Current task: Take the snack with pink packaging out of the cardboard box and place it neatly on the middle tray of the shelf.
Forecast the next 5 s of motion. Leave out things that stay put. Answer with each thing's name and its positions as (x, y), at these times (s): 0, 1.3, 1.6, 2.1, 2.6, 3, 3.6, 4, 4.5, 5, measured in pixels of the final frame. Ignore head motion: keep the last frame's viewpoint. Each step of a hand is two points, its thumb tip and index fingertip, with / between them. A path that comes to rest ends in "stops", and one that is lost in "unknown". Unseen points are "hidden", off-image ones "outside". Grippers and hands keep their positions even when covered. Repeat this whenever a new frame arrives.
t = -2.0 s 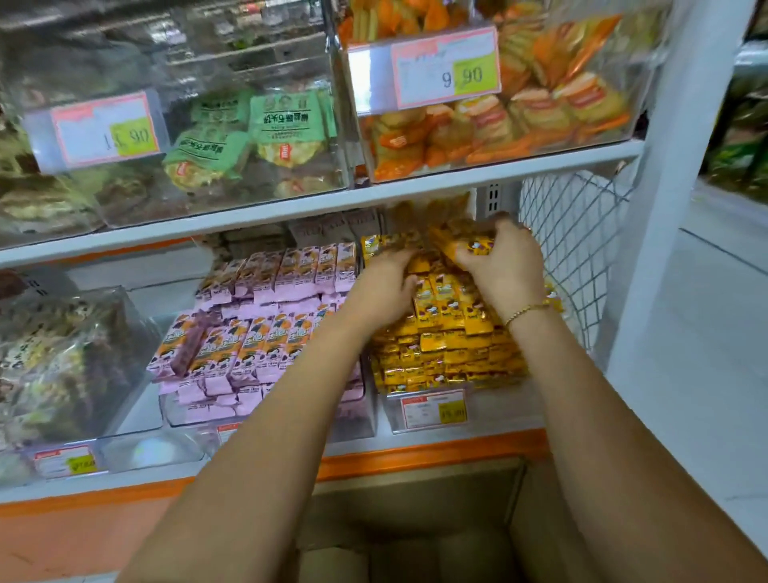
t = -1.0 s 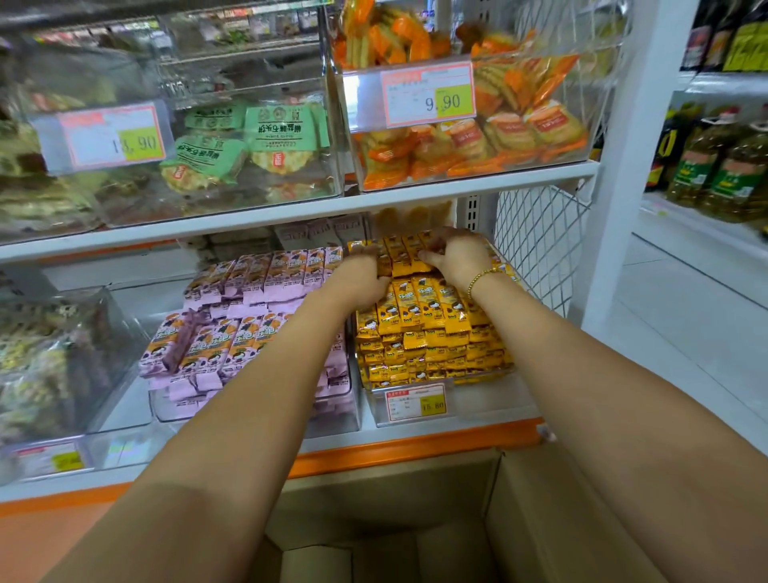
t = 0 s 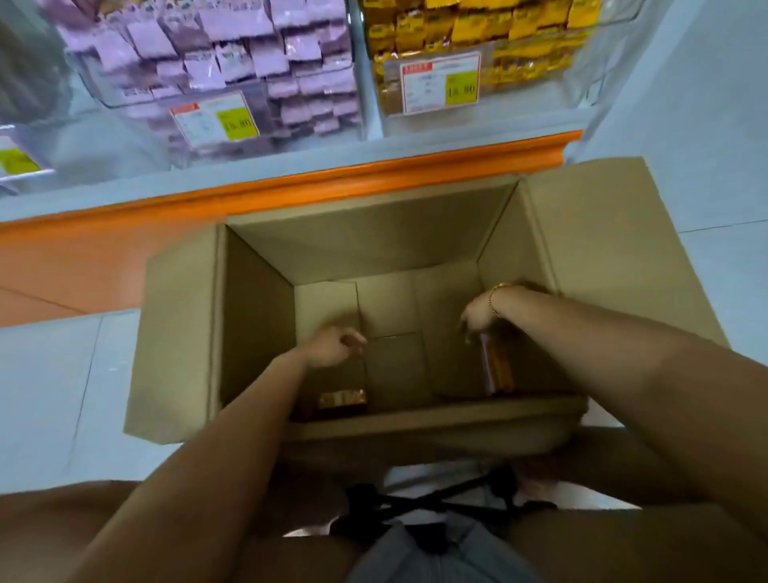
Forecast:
pink snack packet: (487, 364) (487, 364) (487, 364) (487, 364) (487, 364) (487, 364) (487, 364) (487, 364) (487, 364) (432, 333)
yellow snack packet: (503, 364) (414, 297) (414, 298) (416, 239) (403, 175) (436, 37) outside outside outside outside
yellow snack packet: (342, 399) (342, 399) (343, 406) (371, 269) (393, 202) (418, 50) outside outside outside outside
left hand: (354, 349)/(369, 346) (331, 403)/(330, 402) (352, 406)/(337, 408) (362, 271)/(375, 269) (380, 165)/(384, 190) outside/(400, 52) outside outside (395, 239)/(384, 252) (360, 332)/(363, 341)
right hand: (471, 336)/(478, 337) (414, 277)/(417, 281) (416, 292)/(417, 287) (409, 221)/(412, 217) (389, 150)/(394, 143) (422, 120)/outside outside outside (439, 278)/(438, 264) (434, 336)/(442, 339)

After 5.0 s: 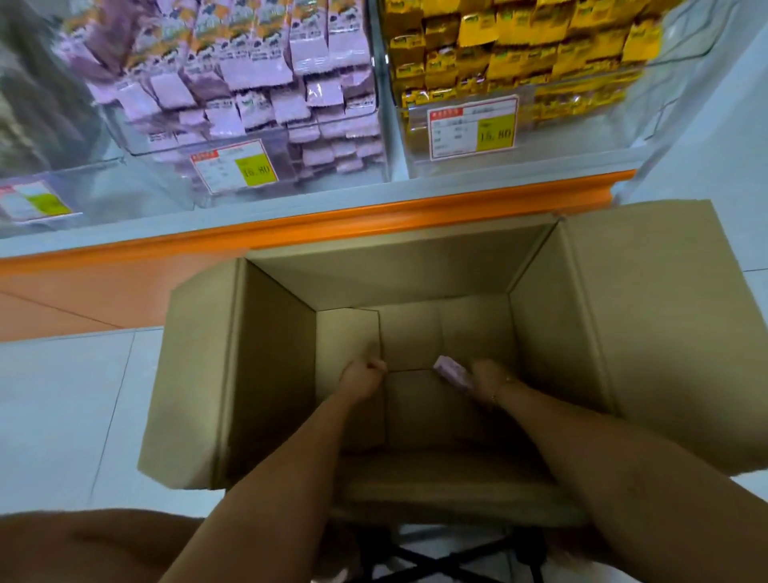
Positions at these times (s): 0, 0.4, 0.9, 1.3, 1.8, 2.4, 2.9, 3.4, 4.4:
pink snack packet: (456, 374) (405, 300) (325, 160) outside (122, 30) (139, 20) stops
left hand: (380, 367)/(383, 375) (391, 290)/(398, 290) (319, 147)/(328, 166) (124, 85)/outside (153, 104)/outside (249, 103)/(273, 122) (249, 75)/(262, 112) (249, 84)/(255, 127) (169, 124)/(196, 149)
right hand: (459, 375)/(468, 378) (421, 304)/(407, 304) (346, 228)/(351, 154) outside (118, 69)/(113, 1) (330, 77)/(325, 105) (268, 63)/(314, 111) (254, 110)/(313, 156) (198, 104)/(232, 141)

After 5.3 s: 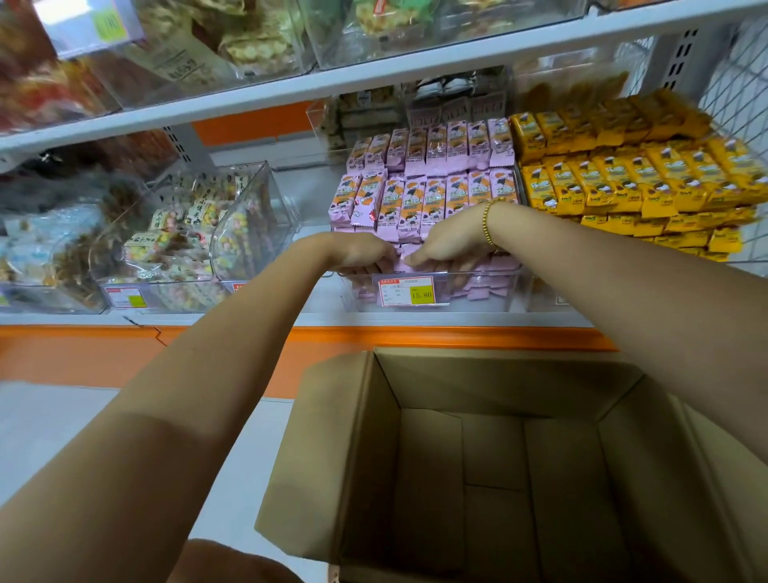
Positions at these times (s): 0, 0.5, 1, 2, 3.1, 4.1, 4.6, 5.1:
left hand: (394, 257)/(393, 283) (431, 253)/(425, 271) (479, 240)/(463, 271) (639, 245)/(626, 275) (665, 168)/(651, 177) (616, 141)/(607, 107) (553, 146)/(540, 124) (391, 182)/(366, 194)

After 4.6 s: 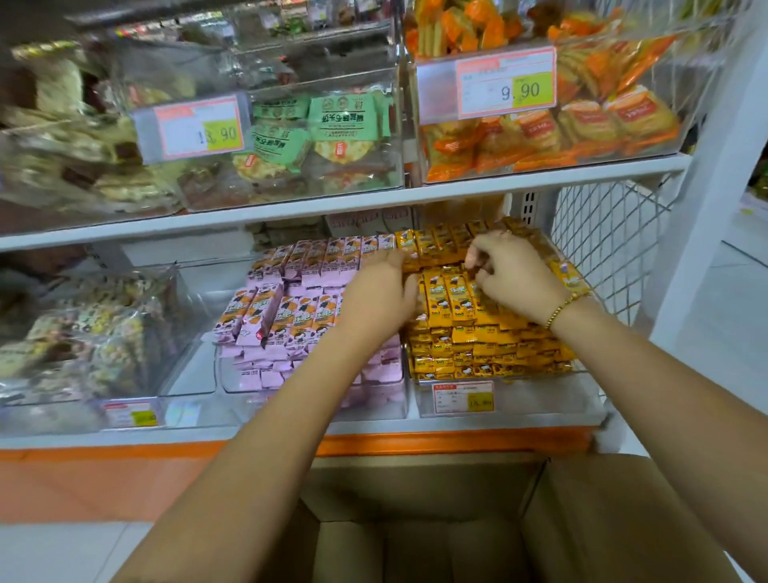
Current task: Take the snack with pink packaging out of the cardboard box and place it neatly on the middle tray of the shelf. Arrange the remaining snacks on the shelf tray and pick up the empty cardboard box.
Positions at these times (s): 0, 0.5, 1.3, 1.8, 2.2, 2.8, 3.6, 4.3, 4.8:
open cardboard box: (426, 529) (426, 529) (426, 529) outside outside outside outside outside outside
left hand: (412, 270)/(404, 250) (274, 298)/(252, 308) (239, 422)/(232, 437) outside outside outside outside outside outside
right hand: (480, 270)/(467, 268) (351, 292)/(337, 260) (356, 342)/(338, 348) (571, 538)/(573, 513) (718, 556)/(733, 582) outside outside outside outside

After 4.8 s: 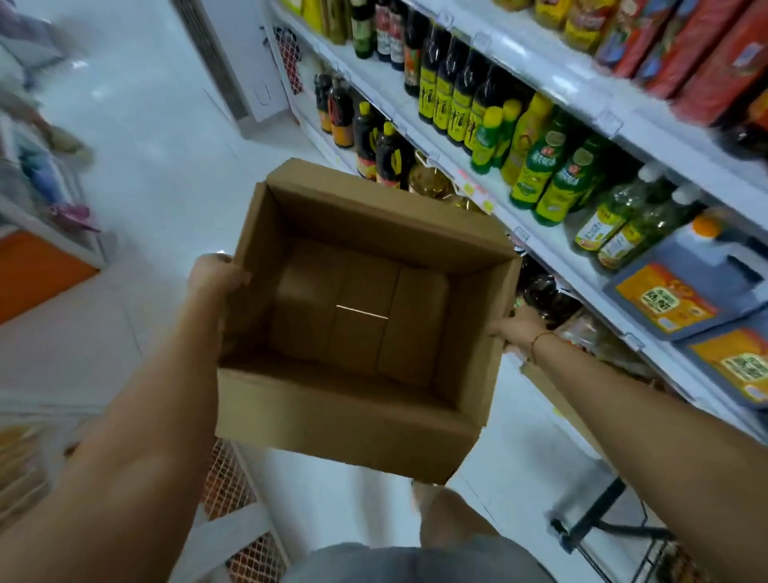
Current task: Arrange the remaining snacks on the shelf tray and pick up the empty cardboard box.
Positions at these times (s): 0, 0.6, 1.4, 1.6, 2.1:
open cardboard box: (366, 313) (295, 156) (239, 72) (241, 70) (256, 110)
left hand: (245, 281)/(243, 273) (300, 221)/(286, 240) (221, 117)/(220, 119) (224, 113)/(225, 113) (240, 138)/(240, 138)
right hand: (489, 332)/(496, 329) (369, 199)/(374, 193) (279, 116)/(284, 121) (278, 105)/(284, 117) (299, 117)/(302, 121)

